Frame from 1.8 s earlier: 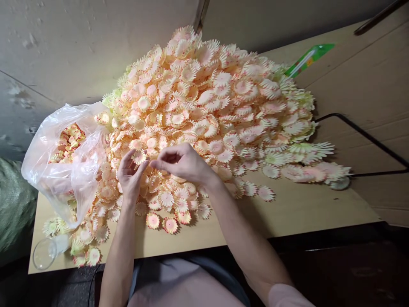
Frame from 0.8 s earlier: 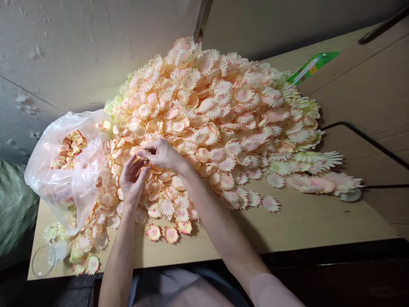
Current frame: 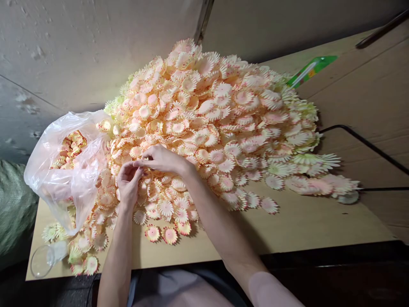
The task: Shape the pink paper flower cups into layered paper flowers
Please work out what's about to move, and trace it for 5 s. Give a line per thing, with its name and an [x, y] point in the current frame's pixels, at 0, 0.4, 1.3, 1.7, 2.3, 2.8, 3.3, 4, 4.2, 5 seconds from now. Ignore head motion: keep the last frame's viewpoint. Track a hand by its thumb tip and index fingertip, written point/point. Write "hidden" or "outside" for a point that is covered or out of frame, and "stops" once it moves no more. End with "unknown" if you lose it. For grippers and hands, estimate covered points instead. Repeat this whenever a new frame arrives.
small stack of pink paper flower cups: [138, 165] [143, 163] [141, 165] [140, 163] [144, 164] [143, 164] [146, 161] [141, 164] [140, 162] [140, 160]
right hand: [135, 165]/[151, 170] [145, 169]/[140, 164] [140, 159]/[140, 160] [138, 157]/[137, 158] [138, 150]/[142, 150] [151, 130]/[151, 128] [145, 154]/[141, 152] [136, 157]/[134, 157] [139, 161]/[138, 161] [143, 166]/[135, 155]

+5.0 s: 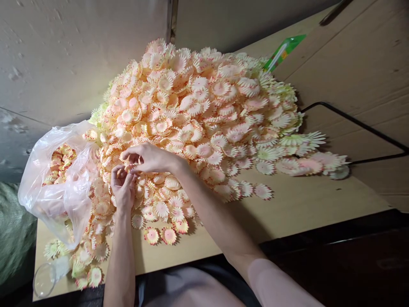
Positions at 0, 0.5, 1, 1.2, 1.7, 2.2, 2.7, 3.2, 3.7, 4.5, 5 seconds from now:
small stack of pink paper flower cups: [130, 166] [131, 166] [132, 167] [131, 167] [128, 171] [131, 171] [132, 171] [139, 183] [134, 173] [133, 173] [131, 171]
left hand: [133, 173]/[123, 169] [131, 172]/[124, 168] [132, 172]/[122, 169] [132, 173]/[122, 167] [131, 174]/[120, 171] [130, 173]/[133, 173] [131, 173]/[132, 175] [137, 184]/[140, 186] [138, 178]/[138, 174] [132, 176]/[135, 174] [130, 175]/[132, 176]
right hand: [132, 172]/[123, 162] [133, 161]/[129, 161] [131, 164]/[131, 168] [128, 164]/[129, 167] [126, 163]/[126, 167] [129, 165]/[129, 167] [128, 162]/[129, 166] [133, 148]/[135, 152] [134, 171]/[123, 166] [133, 169]/[124, 167] [132, 172]/[124, 167]

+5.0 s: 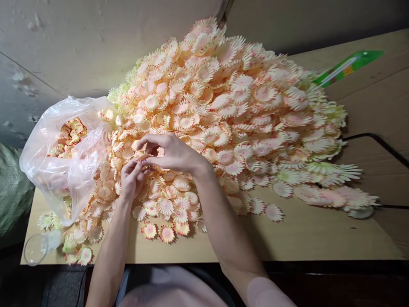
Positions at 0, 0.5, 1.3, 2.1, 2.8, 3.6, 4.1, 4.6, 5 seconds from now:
left hand: [141, 163]/[141, 164] [136, 160]/[142, 162] [140, 162]/[139, 162] [146, 165]/[144, 161] [150, 167]/[146, 168] [148, 163]/[147, 171] [148, 164]/[149, 164] [146, 163]/[145, 162] [142, 162]/[142, 160]
right hand: [145, 161]/[138, 154] [144, 151]/[141, 149] [142, 158]/[141, 160] [145, 153]/[138, 147] [140, 165]/[143, 165] [148, 157]/[144, 160] [148, 153]/[147, 158] [151, 154]/[147, 152] [149, 157]/[148, 153]

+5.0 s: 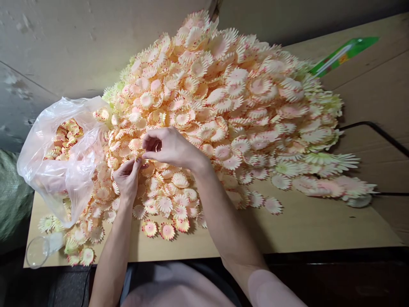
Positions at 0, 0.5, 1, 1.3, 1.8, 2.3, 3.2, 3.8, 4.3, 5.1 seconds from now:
right hand: [146, 156]/[144, 152] [144, 157]/[141, 155] [143, 162]/[141, 156] [142, 161]/[141, 156] [144, 160]/[142, 155] [149, 160]/[147, 155] [146, 158]/[148, 155] [136, 161]/[152, 155] [147, 156]/[151, 160] [147, 159]/[142, 158]

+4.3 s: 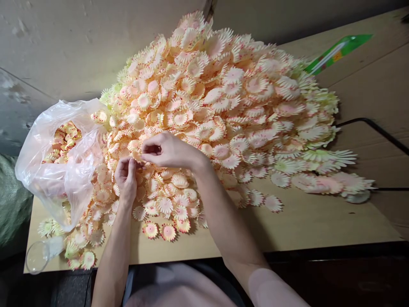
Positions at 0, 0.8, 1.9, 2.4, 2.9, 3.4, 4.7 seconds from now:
left hand: [132, 161]/[134, 162] [136, 163]/[140, 166] [135, 161]/[139, 163] [136, 161]/[135, 156] [139, 162]/[134, 154] [138, 165]/[130, 158] [140, 166]/[139, 163]
right hand: [146, 157]/[150, 161] [146, 160]/[141, 160] [141, 158]/[139, 154] [145, 154]/[142, 152] [145, 165]/[141, 155] [145, 167]/[141, 158] [146, 170]/[142, 157]

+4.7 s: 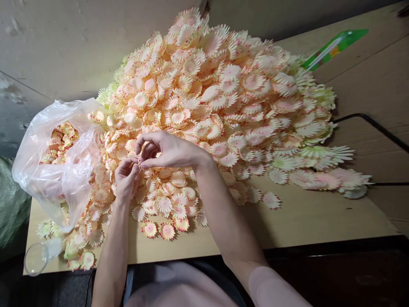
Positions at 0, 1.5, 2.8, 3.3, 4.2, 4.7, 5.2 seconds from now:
left hand: [138, 166]/[137, 163] [137, 164]/[136, 162] [138, 165]/[133, 162] [132, 165]/[127, 161] [135, 164]/[132, 168] [136, 164]/[138, 170] [137, 163]/[132, 157]

